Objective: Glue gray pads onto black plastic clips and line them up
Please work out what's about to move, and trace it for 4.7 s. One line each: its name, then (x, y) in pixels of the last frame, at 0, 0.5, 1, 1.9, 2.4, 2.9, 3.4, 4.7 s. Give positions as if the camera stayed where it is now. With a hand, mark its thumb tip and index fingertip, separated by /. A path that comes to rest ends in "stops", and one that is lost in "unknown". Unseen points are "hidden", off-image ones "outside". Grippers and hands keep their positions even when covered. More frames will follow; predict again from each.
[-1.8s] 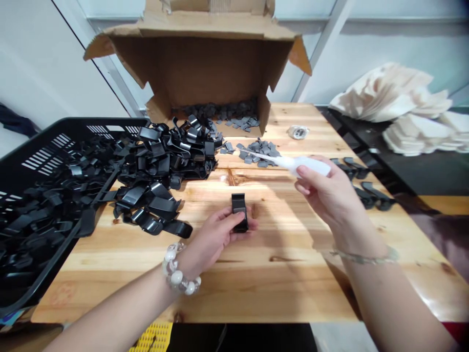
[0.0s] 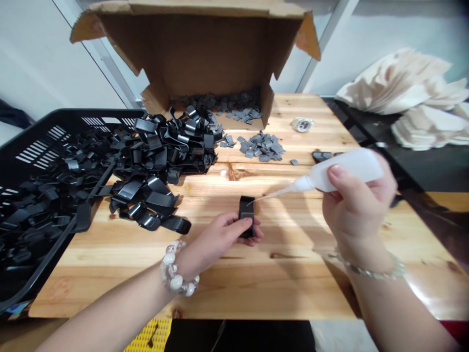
white glue bottle: (343, 171) (344, 171) (335, 175) (328, 155) (273, 190) (271, 192) (266, 195) (271, 191)
black plastic clip: (246, 216) (247, 216) (246, 220) (242, 211) (237, 207) (242, 210) (243, 213) (244, 214)
left hand: (255, 217)/(261, 225) (256, 217)/(261, 225) (256, 216)/(260, 228) (250, 212)/(256, 218) (238, 208)/(252, 212) (245, 212)/(250, 216) (248, 216)/(252, 220) (248, 222)/(256, 222)
right hand: (331, 166)/(343, 169) (332, 166)/(343, 169) (317, 173)/(331, 176) (328, 152)/(322, 157) (256, 202)/(260, 196) (250, 201)/(255, 198) (248, 202)/(252, 200) (249, 207)/(260, 196)

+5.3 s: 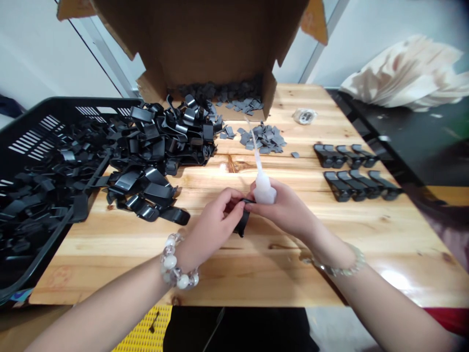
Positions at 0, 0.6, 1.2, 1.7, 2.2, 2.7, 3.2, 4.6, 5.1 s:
white glue bottle: (264, 191) (269, 183) (268, 184) (270, 183) (269, 184) (268, 184) (268, 184) (409, 236) outside
black plastic clip: (243, 217) (247, 216) (248, 219) (243, 216) (247, 220) (248, 220) (248, 222) (360, 229) (361, 228)
left hand: (246, 202)/(250, 202) (246, 199)/(245, 198) (246, 199)/(239, 205) (246, 200)/(243, 202) (248, 201)/(240, 206) (247, 202)/(237, 207) (247, 203)/(238, 207) (264, 229)/(261, 232) (162, 205)/(160, 215)
right hand: (245, 206)/(253, 197) (249, 199)/(257, 192) (247, 201)/(257, 195) (247, 204)/(258, 193) (247, 204)/(257, 195) (247, 202)/(256, 195) (246, 203)/(255, 195) (368, 236)/(378, 230) (412, 234)/(426, 232)

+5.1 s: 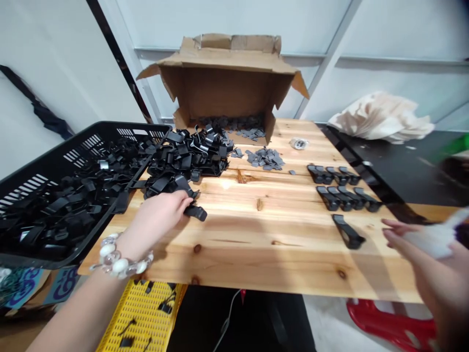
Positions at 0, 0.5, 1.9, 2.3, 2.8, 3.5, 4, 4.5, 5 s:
white glue bottle: (434, 240) (293, 167) (272, 197) (272, 202) (272, 202) (271, 201) (265, 205) (265, 204) (289, 181)
black plastic clip: (194, 211) (228, 235) (240, 213) (237, 208) (236, 208) (240, 215) (242, 213) stops
left hand: (191, 200)/(185, 210) (231, 247)/(237, 236) (244, 206)/(242, 209) (248, 211)/(243, 205) (245, 210)/(241, 204) (241, 226)/(244, 201) (247, 217)/(248, 202) (244, 209)/(248, 200) (244, 207)/(249, 203)
right hand: (381, 230)/(392, 229) (278, 174)/(282, 172) (255, 210)/(261, 200) (253, 214)/(260, 203) (252, 212)/(259, 203) (251, 208)/(259, 205) (247, 212)/(254, 207) (247, 210)/(255, 206) (290, 175)/(285, 187)

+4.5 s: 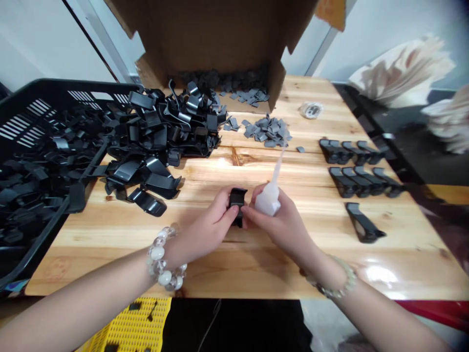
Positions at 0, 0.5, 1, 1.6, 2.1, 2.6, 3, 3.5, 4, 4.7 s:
white glue bottle: (268, 198) (306, 168) (345, 167) (344, 183) (340, 185) (337, 187) (337, 187) (335, 188) (339, 189) (336, 192)
right hand: (243, 207)/(254, 200) (310, 159)/(298, 175) (330, 166)/(351, 174) (318, 184)/(333, 181) (316, 188)/(326, 183) (310, 188)/(322, 185) (313, 190)/(324, 184) (311, 190)/(321, 186) (314, 191)/(324, 186) (305, 193)/(320, 190)

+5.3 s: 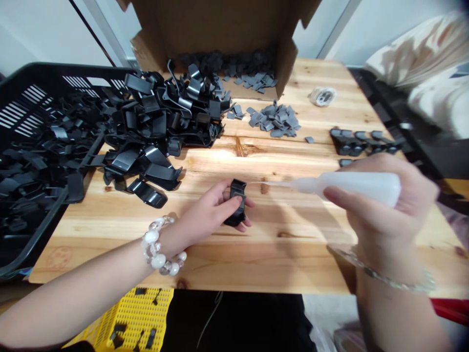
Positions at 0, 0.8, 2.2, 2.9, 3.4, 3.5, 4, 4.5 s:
white glue bottle: (357, 188) (356, 191) (288, 190) (280, 194) (276, 195) (276, 195) (272, 194) (273, 192)
black plastic clip: (236, 202) (236, 202) (246, 198) stops
small gray pad: (239, 198) (238, 198) (249, 203) (253, 195) (252, 194) (251, 194) (250, 192) hidden
left hand: (245, 197)/(246, 193) (244, 196)/(246, 191) (249, 206)/(255, 186) (250, 207)/(257, 198) (250, 207)/(259, 196) (250, 207)/(259, 196) (250, 206)/(261, 194) (252, 206)/(261, 191)
right hand: (317, 186)/(337, 189) (316, 190)/(336, 191) (262, 195)/(265, 193) (259, 196)/(262, 194) (260, 197)/(261, 195) (260, 197)/(261, 195) (260, 195)/(259, 195) (258, 192)/(262, 192)

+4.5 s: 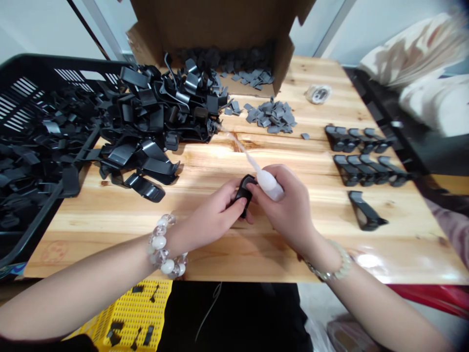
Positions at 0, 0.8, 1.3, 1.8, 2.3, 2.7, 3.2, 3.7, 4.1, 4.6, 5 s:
white glue bottle: (270, 185) (273, 178) (277, 177) (276, 179) (271, 182) (269, 183) (272, 181) (269, 183) outside (427, 184) (455, 158)
black plastic clip: (244, 195) (245, 198) (240, 202) (239, 202) (235, 207) (235, 209) (235, 209) (235, 211) (398, 186) (404, 215) (404, 215)
small gray pad: hidden hidden (246, 189) (245, 190) hidden hidden hidden hidden (385, 164) (383, 199) (383, 199)
left hand: (249, 198)/(257, 184) (251, 203)/(256, 198) (246, 193)/(252, 201) (244, 191)/(248, 205) (251, 197)/(247, 209) (250, 198)/(250, 211) (250, 195)/(251, 213) (247, 192)/(250, 207) (245, 184)/(252, 190) (248, 179)/(251, 197) (250, 198)/(255, 211)
right hand: (254, 186)/(259, 186) (250, 190)/(260, 183) (252, 182)/(259, 181) (251, 184)/(258, 183) (247, 188)/(255, 187) (246, 190)/(254, 187) (249, 188)/(256, 186) (246, 193)/(252, 190) (413, 167)/(445, 156) (394, 197)/(404, 190) (406, 168)/(413, 165)

